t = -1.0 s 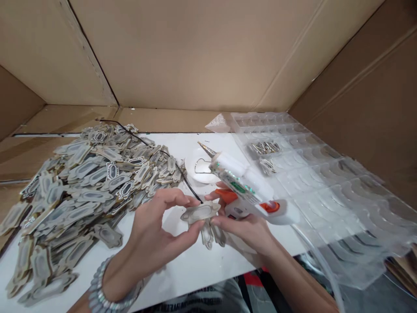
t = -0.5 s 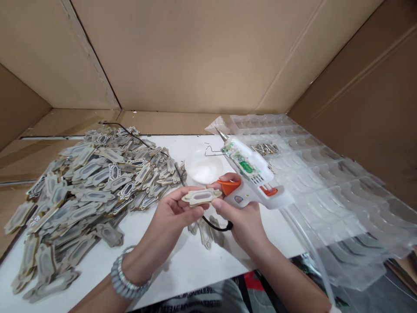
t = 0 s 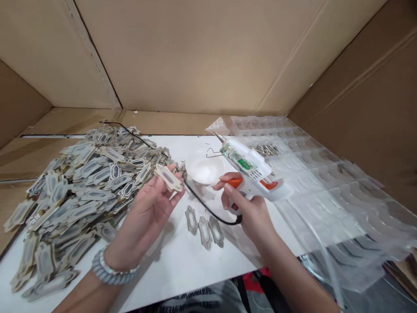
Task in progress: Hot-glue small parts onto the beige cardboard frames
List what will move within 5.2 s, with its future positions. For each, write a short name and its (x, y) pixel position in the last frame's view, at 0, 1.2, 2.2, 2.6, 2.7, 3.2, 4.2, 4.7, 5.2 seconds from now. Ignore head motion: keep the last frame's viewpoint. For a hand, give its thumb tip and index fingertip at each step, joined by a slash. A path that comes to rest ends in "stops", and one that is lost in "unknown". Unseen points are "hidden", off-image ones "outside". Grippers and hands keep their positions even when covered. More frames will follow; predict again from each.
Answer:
white hot glue gun: (251, 167) (214, 220) (214, 220) (214, 220) (214, 220) (214, 220) (232, 205) (242, 190) (242, 184)
beige cardboard frame: (169, 178) (164, 185) (163, 186) (164, 187) (164, 187) (164, 186) (167, 187) (110, 153) hidden
left hand: (167, 174)/(171, 167) (165, 186)/(170, 168) (163, 186)/(171, 173) (164, 186)/(170, 172) (163, 186)/(170, 172) (163, 186)/(170, 172) (167, 186)/(170, 169) (108, 152)/(110, 150) (133, 165)/(141, 161)
right hand: (222, 184)/(220, 182) (208, 213)/(202, 211) (212, 207)/(209, 215) (212, 206)/(210, 215) (212, 206)/(210, 215) (213, 208)/(209, 216) (221, 201)/(219, 206) (222, 189)/(225, 195) (223, 187)/(229, 196)

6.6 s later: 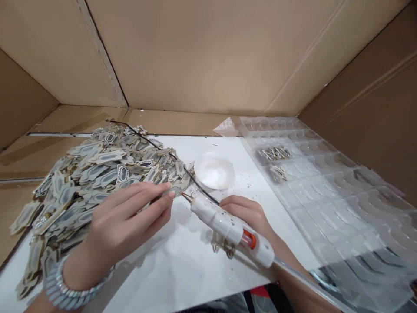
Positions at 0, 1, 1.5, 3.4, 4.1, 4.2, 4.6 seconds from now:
white hot glue gun: (227, 227) (223, 223) (223, 224) (243, 206) (221, 228) (217, 227) (215, 226)
left hand: (166, 204)/(176, 203) (169, 203)/(177, 202) (169, 202)/(174, 201) (173, 185)/(178, 181) (173, 192)/(175, 174) (176, 190)/(177, 174) (181, 191)/(179, 176)
right hand: (220, 219)/(218, 223) (224, 215)/(220, 221) (224, 218)/(220, 223) (216, 214)/(215, 212) (221, 216)/(215, 220) stops

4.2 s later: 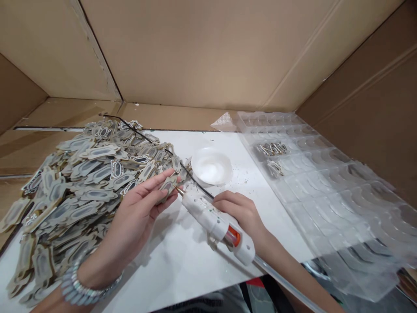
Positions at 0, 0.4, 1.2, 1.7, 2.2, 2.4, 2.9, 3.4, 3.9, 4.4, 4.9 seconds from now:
white hot glue gun: (214, 222) (211, 221) (210, 221) (211, 220) (214, 218) (219, 213) (225, 209) (237, 198) (238, 197) (225, 216) (216, 219)
beige cardboard frame: (212, 241) (212, 241) (212, 241) (212, 241) (212, 241) (212, 241) (212, 241) (215, 240) (209, 232) (165, 184) (163, 187)
left hand: (171, 186)/(173, 170) (176, 187)/(174, 171) (176, 186)/(175, 172) (174, 186)/(174, 170) (173, 186)/(175, 173) (177, 188)/(180, 176) (146, 169)/(150, 156) (197, 237)/(224, 227) (199, 235)/(208, 231) (162, 188)/(164, 191) (163, 192)/(167, 192)
right hand: (216, 213)/(211, 217) (216, 215)/(213, 217) (217, 215)/(216, 219) (217, 215)/(215, 218) (221, 214)/(217, 217) (224, 209)/(217, 213) (226, 210)/(221, 211) (227, 196)/(227, 203) (228, 198)/(228, 204) (223, 212)/(219, 216) (221, 209)/(215, 215)

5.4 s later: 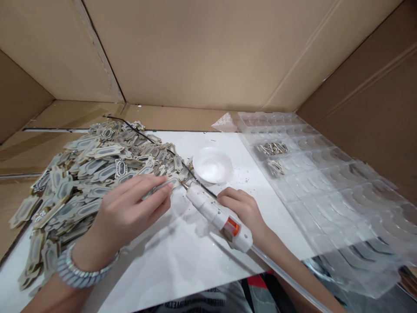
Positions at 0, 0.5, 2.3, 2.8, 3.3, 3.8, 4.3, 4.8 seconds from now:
white hot glue gun: (216, 215) (215, 215) hidden (239, 194) (238, 202) (239, 213) (230, 224) (226, 222)
beige cardboard frame: (166, 183) (165, 185) (203, 208) (210, 210) (190, 188) (168, 176) (178, 187) (180, 191)
left hand: (167, 190)/(171, 192) (167, 192)/(174, 195) (196, 214)/(186, 207) (209, 226)/(200, 200) (187, 195)/(187, 184) (162, 175)/(169, 168) (176, 184)/(182, 189) (180, 185)/(187, 189)

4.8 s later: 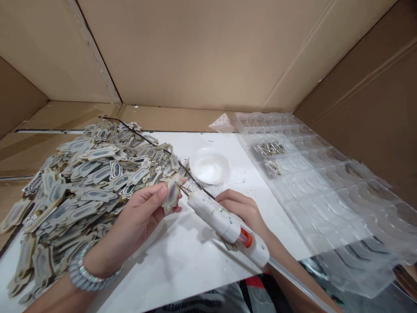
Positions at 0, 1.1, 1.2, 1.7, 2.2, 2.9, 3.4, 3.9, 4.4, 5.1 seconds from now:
white hot glue gun: (222, 223) (222, 222) (222, 222) (224, 220) (239, 204) (242, 197) (241, 196) (242, 196) (238, 204) (217, 218)
beige cardboard frame: (230, 246) (230, 246) (230, 246) (230, 246) (230, 246) (230, 246) (230, 246) (201, 218) (171, 190) (164, 191)
left hand: (174, 187)/(182, 191) (174, 186)/(183, 190) (174, 188)/(183, 194) (173, 188)/(177, 202) (178, 195)/(178, 182) (198, 221)/(207, 209) (214, 249)/(226, 226) (195, 220)/(205, 202) (172, 191)/(169, 183) (168, 195)/(156, 198)
right hand: (216, 212)/(212, 219) (216, 217)/(215, 221) (216, 217)/(216, 221) (220, 217)/(217, 222) (224, 203)/(229, 213) (225, 198)/(231, 207) (223, 201)/(235, 208) (224, 198)/(235, 206) (225, 203)/(227, 213) (214, 212)/(213, 219)

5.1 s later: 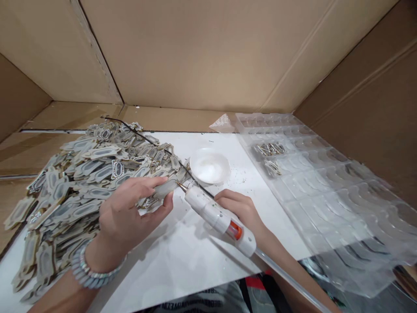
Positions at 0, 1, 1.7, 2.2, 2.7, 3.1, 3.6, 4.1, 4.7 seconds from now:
white hot glue gun: (217, 217) (219, 216) (228, 200) (234, 200) (230, 203) (228, 225) (220, 225) stops
beige cardboard frame: (166, 188) (162, 187) (196, 211) (200, 212) (197, 206) (168, 186) (170, 192) stops
left hand: (169, 193)/(157, 196) (167, 192)/(154, 199) (196, 217)/(175, 204) (203, 229)/(191, 197) (196, 214)/(194, 197) (165, 182)/(175, 171) (168, 185)/(181, 176) stops
right hand: (214, 211)/(213, 218) (217, 211)/(219, 219) (203, 218)/(209, 208) (208, 216)/(205, 197) (205, 215)/(209, 208) (215, 212)/(214, 222) (214, 211)/(208, 220) (213, 212)/(211, 222) (215, 209)/(212, 222)

